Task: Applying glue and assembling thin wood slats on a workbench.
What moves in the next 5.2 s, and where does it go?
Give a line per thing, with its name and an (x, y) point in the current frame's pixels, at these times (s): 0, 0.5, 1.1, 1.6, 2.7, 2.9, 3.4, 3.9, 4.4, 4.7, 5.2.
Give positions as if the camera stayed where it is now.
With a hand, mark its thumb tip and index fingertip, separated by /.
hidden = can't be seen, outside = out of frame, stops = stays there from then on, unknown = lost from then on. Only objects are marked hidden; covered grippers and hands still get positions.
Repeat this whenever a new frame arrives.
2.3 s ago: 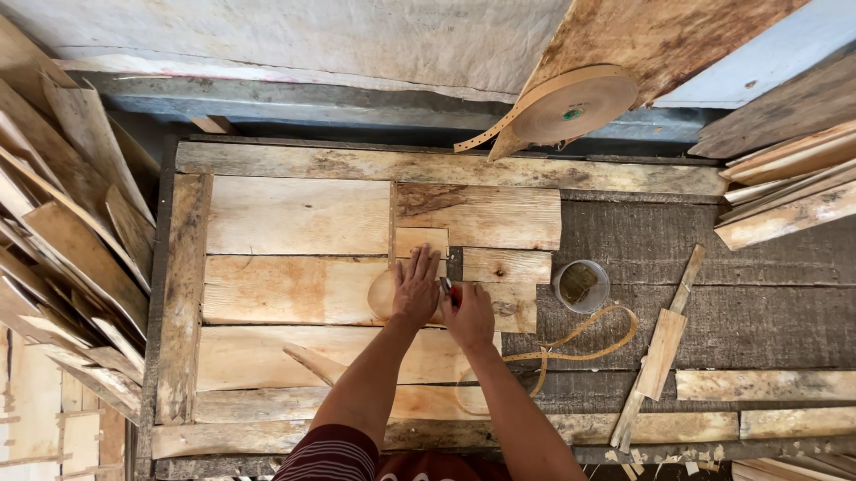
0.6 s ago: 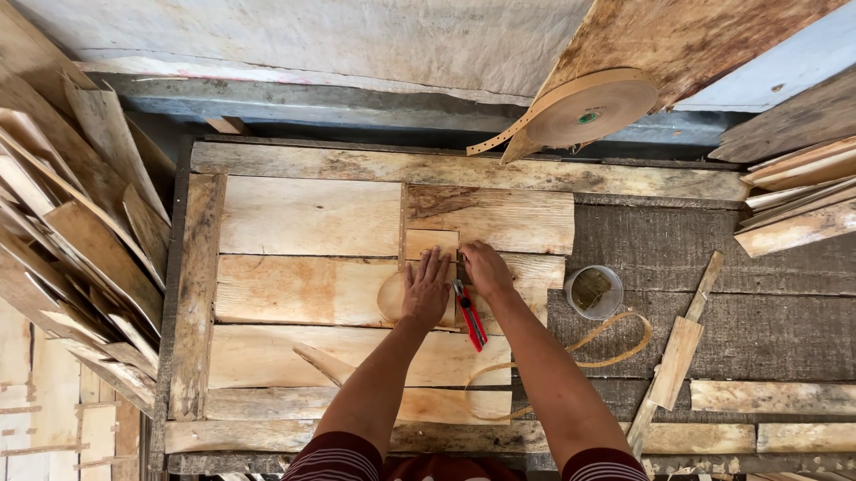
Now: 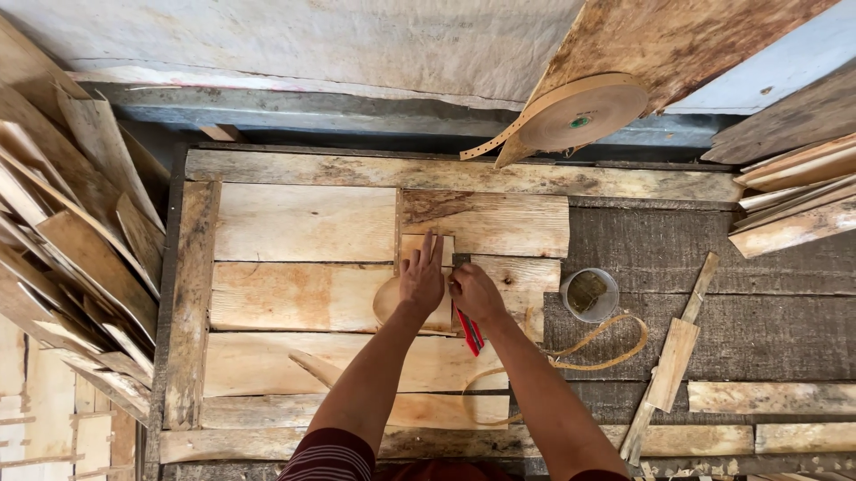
small wood slat with a knot: (518, 274) (516, 272) (515, 271) (514, 273) (500, 271) stops
left hand: (438, 274)/(437, 234) (439, 270)/(440, 231) (441, 267)/(448, 233) (435, 270)/(449, 234) (435, 267)/(450, 233) (436, 266)/(450, 233) (436, 263)/(449, 232) (441, 263)/(436, 229) (431, 254)/(431, 228) (411, 272)/(406, 255) (389, 287)/(385, 285)
right hand: (453, 285)/(452, 281) (461, 266)/(463, 246) (468, 267)/(465, 243) (485, 292)/(484, 260) (470, 288)/(464, 256) (473, 287)/(462, 259) (471, 283)/(460, 258) (472, 276)/(458, 241) (478, 278)/(454, 242) (478, 277)/(455, 243) (482, 275)/(462, 239)

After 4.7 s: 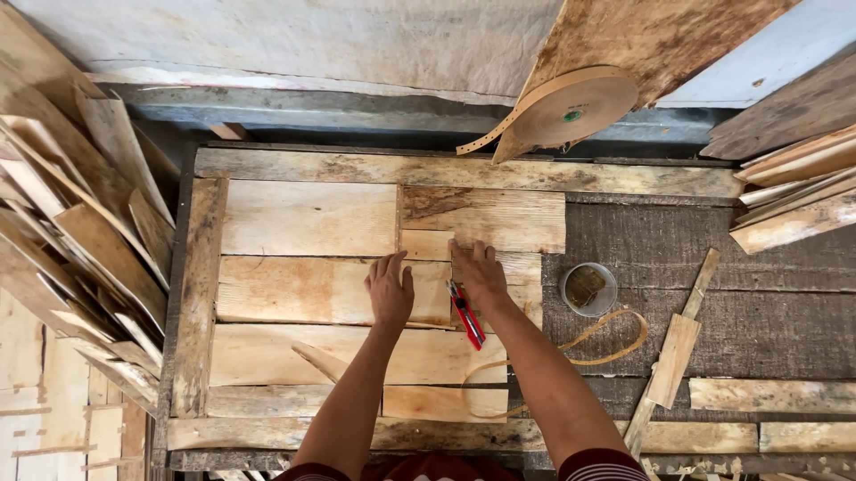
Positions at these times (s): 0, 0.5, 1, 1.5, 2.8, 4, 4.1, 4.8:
red utility knife: (467, 315) (467, 315) (464, 318) (448, 325) (409, 371) stops
short strip of brown paper tape: (376, 293) (382, 292) (388, 292) (390, 317) (408, 316) (423, 311) (425, 313) (404, 322)
left hand: (408, 269)/(404, 252) (387, 284)/(383, 282) (387, 294)/(384, 292) (391, 309)/(387, 308) (411, 320)/(403, 309) (424, 306)/(422, 306) (424, 306)/(422, 305) (420, 321)/(416, 319)
right hand: (475, 275)/(452, 241) (479, 273)/(459, 237) (458, 297)/(467, 280) (438, 332)/(452, 317) (458, 294)/(460, 287) (438, 276)/(442, 272) (443, 278)/(446, 275) (460, 330)/(459, 320)

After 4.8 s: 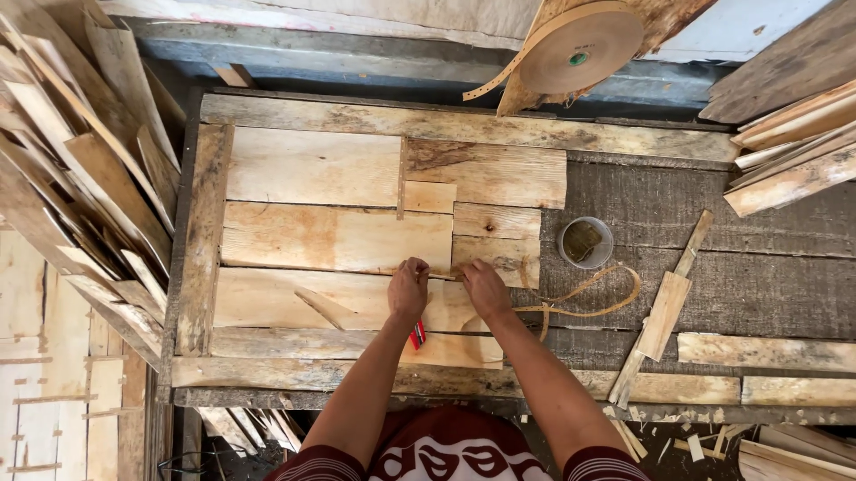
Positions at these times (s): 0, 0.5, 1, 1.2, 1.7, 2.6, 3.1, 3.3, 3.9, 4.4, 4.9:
short strip of brown paper tape: (411, 270) (387, 278) (380, 277) (384, 267) (401, 231) (406, 154) (402, 172) (419, 193) (476, 252) (524, 269) (556, 260)
thin wood sliver: (443, 277) (419, 274) (408, 271) (409, 272) (417, 224) (441, 129) hidden hidden hidden hidden hidden
left hand: (426, 269)/(423, 267) (392, 274)/(391, 269) (385, 271)/(384, 267) (386, 264)/(385, 259) (410, 225)/(411, 226) (403, 154)/(408, 157) (406, 167)/(414, 175) (421, 195)/(429, 204) (470, 255)/(477, 265) (516, 271)/(519, 282) (540, 270)/(532, 278)
right hand: (464, 279)/(464, 270) (445, 275)/(448, 272) (428, 274)/(428, 273) (429, 278)/(429, 272) (416, 219)/(415, 221) (441, 116)/(437, 119) (444, 125)/(437, 124) (429, 178)/(419, 176) (494, 239)/(499, 224) (531, 264)/(526, 267) (570, 255)/(569, 257)

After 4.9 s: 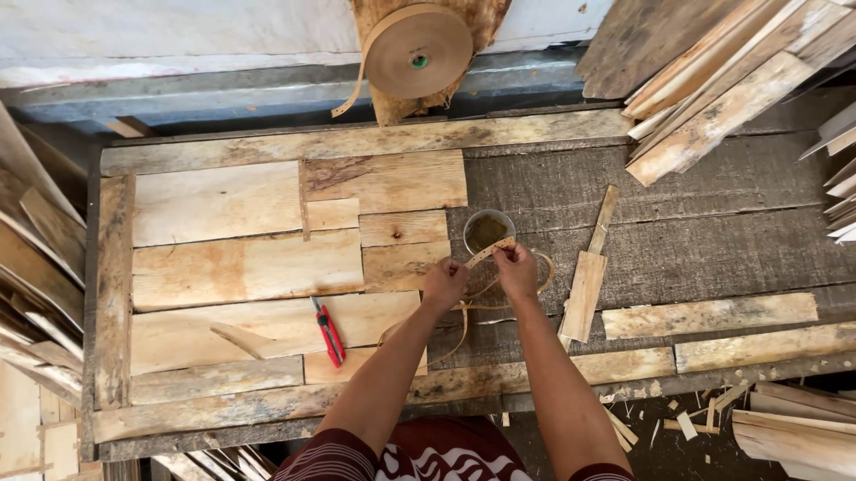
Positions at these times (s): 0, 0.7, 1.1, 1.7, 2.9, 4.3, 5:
short strip of brown paper tape: (483, 254) (485, 232) (484, 234) (465, 255) (459, 255) (384, 262) (376, 240)
left hand: (467, 266)/(463, 275) (480, 243)/(466, 263) (482, 247)/(464, 263) (460, 264)/(443, 282) (442, 278)/(428, 298) (364, 217)/(360, 190) (365, 217)/(362, 190)
right hand: (495, 247)/(496, 250) (479, 243)/(513, 226) (476, 239)/(515, 228) (479, 236)/(513, 229) (487, 233)/(488, 234) (392, 229)/(395, 227) (374, 206)/(379, 205)

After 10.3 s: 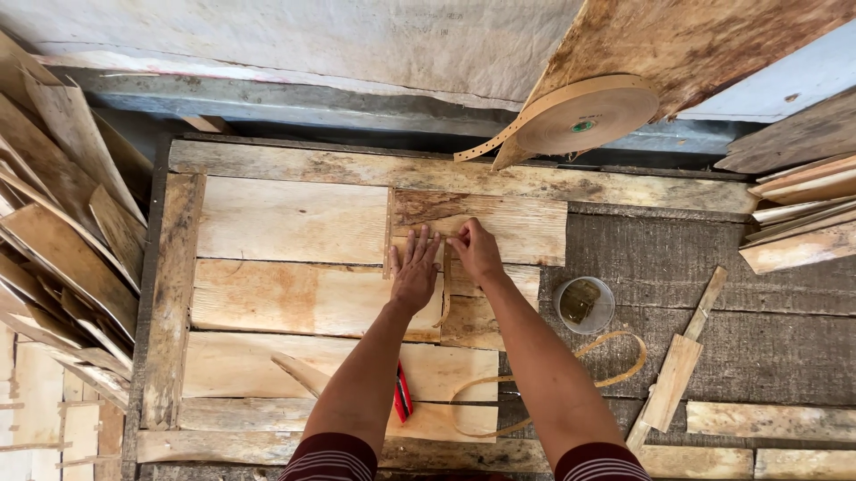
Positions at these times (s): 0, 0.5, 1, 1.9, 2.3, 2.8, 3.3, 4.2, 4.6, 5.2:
left hand: (435, 264)/(437, 233) (435, 264)/(438, 233) (436, 263)/(438, 233) (435, 264)/(437, 233) (435, 264)/(437, 233) (429, 267)/(437, 234) (428, 268)/(434, 237) (435, 299)/(422, 324) (446, 319)/(443, 335) (444, 327)/(434, 342)
right hand: (448, 238)/(461, 232) (447, 242)/(463, 235) (450, 261)/(464, 255) (448, 257)/(465, 259) (444, 263)/(464, 259) stops

